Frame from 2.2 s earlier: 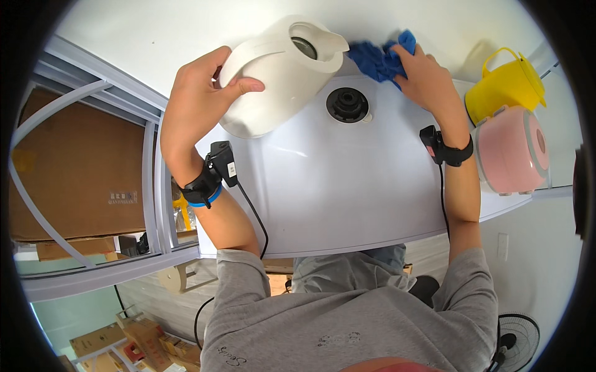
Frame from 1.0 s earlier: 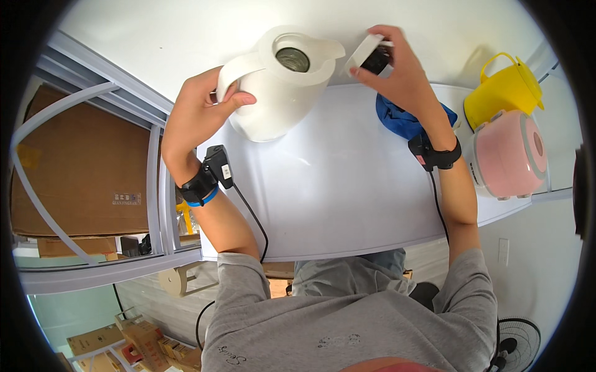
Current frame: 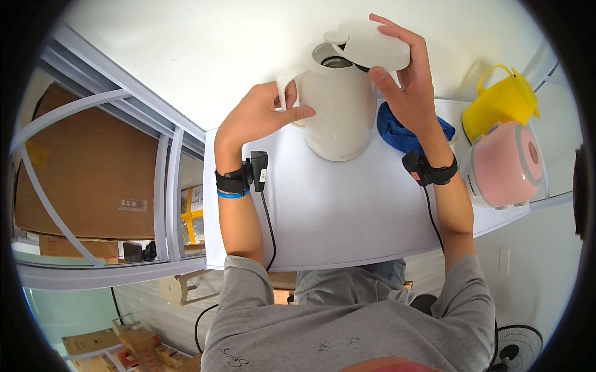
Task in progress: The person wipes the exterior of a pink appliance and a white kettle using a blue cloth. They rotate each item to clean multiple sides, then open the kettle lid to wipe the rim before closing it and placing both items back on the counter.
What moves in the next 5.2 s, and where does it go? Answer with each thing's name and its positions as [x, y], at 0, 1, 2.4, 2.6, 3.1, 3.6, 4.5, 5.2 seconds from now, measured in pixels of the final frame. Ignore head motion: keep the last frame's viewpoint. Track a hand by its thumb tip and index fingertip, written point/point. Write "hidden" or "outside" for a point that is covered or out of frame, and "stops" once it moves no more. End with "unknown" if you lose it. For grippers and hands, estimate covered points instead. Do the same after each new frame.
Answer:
white kettle: [337, 105] [334, 111] [330, 116] stops
white kettle lid with black underside: [373, 48] [313, 57] [293, 74] [293, 76] [308, 70] [291, 80] [292, 83] [299, 81]
left hand: [308, 113]/[281, 110] [288, 92]/[292, 38] [286, 95]/[286, 82] [276, 96]/[280, 82] [275, 94]/[282, 77] [283, 91]/[283, 74] [288, 85]/[284, 73] [294, 85]/[285, 78]
right hand: [368, 66]/[380, 27] [350, 74]/[329, 35] [328, 81]/[306, 39] [326, 69]/[307, 27] [339, 57]/[344, 23] [364, 86]/[324, 45] [360, 92]/[303, 54] [334, 85]/[305, 43]

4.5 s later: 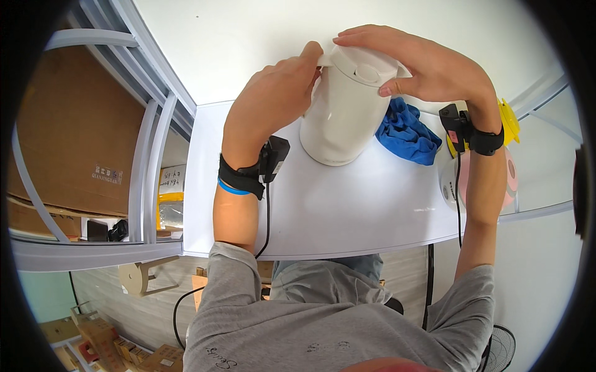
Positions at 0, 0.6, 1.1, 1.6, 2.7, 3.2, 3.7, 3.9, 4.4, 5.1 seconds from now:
white kettle: [344, 109] [347, 110] [345, 112] [344, 113] [345, 114] [346, 114] [345, 115] [345, 115] [346, 115] [314, 103]
white kettle lid with black underside: [364, 62] [366, 63] [363, 63] [361, 64] [361, 64] [363, 65] [361, 64] [361, 63] [362, 63] [321, 51]
left hand: [311, 70]/[310, 58] [320, 70]/[311, 63] [329, 74]/[311, 64] [353, 87]/[311, 66] [353, 79]/[309, 65] [346, 73]/[308, 67] [345, 70]/[308, 68] [347, 70]/[308, 69] [342, 70]/[309, 64] [277, 58]/[258, 59]
right hand: [381, 91]/[341, 44] [360, 80]/[344, 35] [356, 78]/[355, 37] [365, 84]/[352, 40] [372, 78]/[356, 41] [365, 83]/[353, 47] [358, 80]/[355, 48] [360, 79]/[353, 46] [360, 83]/[352, 43] [326, 143]/[345, 94]

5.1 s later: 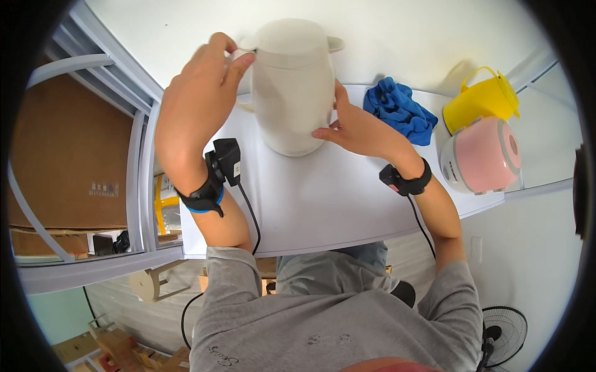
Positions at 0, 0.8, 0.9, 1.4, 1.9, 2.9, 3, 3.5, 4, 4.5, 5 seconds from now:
white kettle: [292, 93] [247, 75] stops
white kettle lid with black underside: [291, 39] [229, 35] stops
pink rice cooker: [481, 156] [481, 156] [481, 156] [481, 156] [481, 156] [481, 156] [481, 156] [481, 156] [478, 149] [431, 122] [410, 111]
left hand: [246, 53]/[228, 57] [310, 112]/[300, 102] [316, 114]/[302, 104] [326, 126]/[313, 119] [331, 132]/[317, 123] [333, 134]/[319, 122] [332, 134]/[319, 123] [332, 137]/[319, 127] [340, 145]/[329, 134] [340, 135]/[341, 105] [352, 133]/[370, 84]
right hand: [313, 133]/[329, 80] [301, 128]/[297, 106] [330, 134]/[329, 112] [417, 125]/[426, 117] [414, 120]/[433, 126] [407, 116]/[428, 129] [407, 116]/[427, 129] [452, 118]/[465, 110] [485, 144]/[497, 126] [429, 147]/[441, 100] [383, 129]/[404, 84]

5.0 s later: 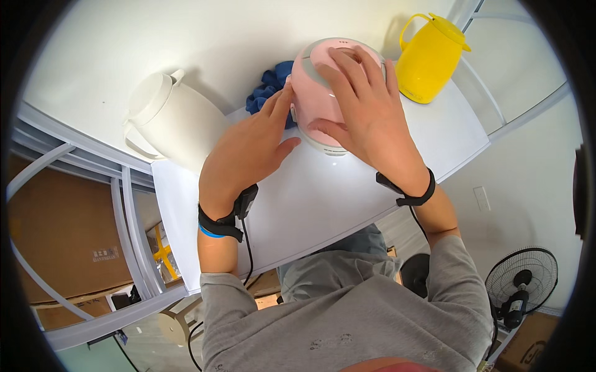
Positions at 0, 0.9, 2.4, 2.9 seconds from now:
pink rice cooker: [337, 95] [303, 102] [261, 104] [262, 104]
yellow jug: [429, 60] [429, 60] [412, 54] [361, 67]
left hand: [292, 138]/[292, 84] [275, 131]/[265, 68] [295, 138]/[314, 98] [296, 139]/[320, 100]
right hand: [321, 122]/[319, 71] [328, 133]/[304, 67] [361, 61]/[369, 52] [354, 125]/[347, 113]

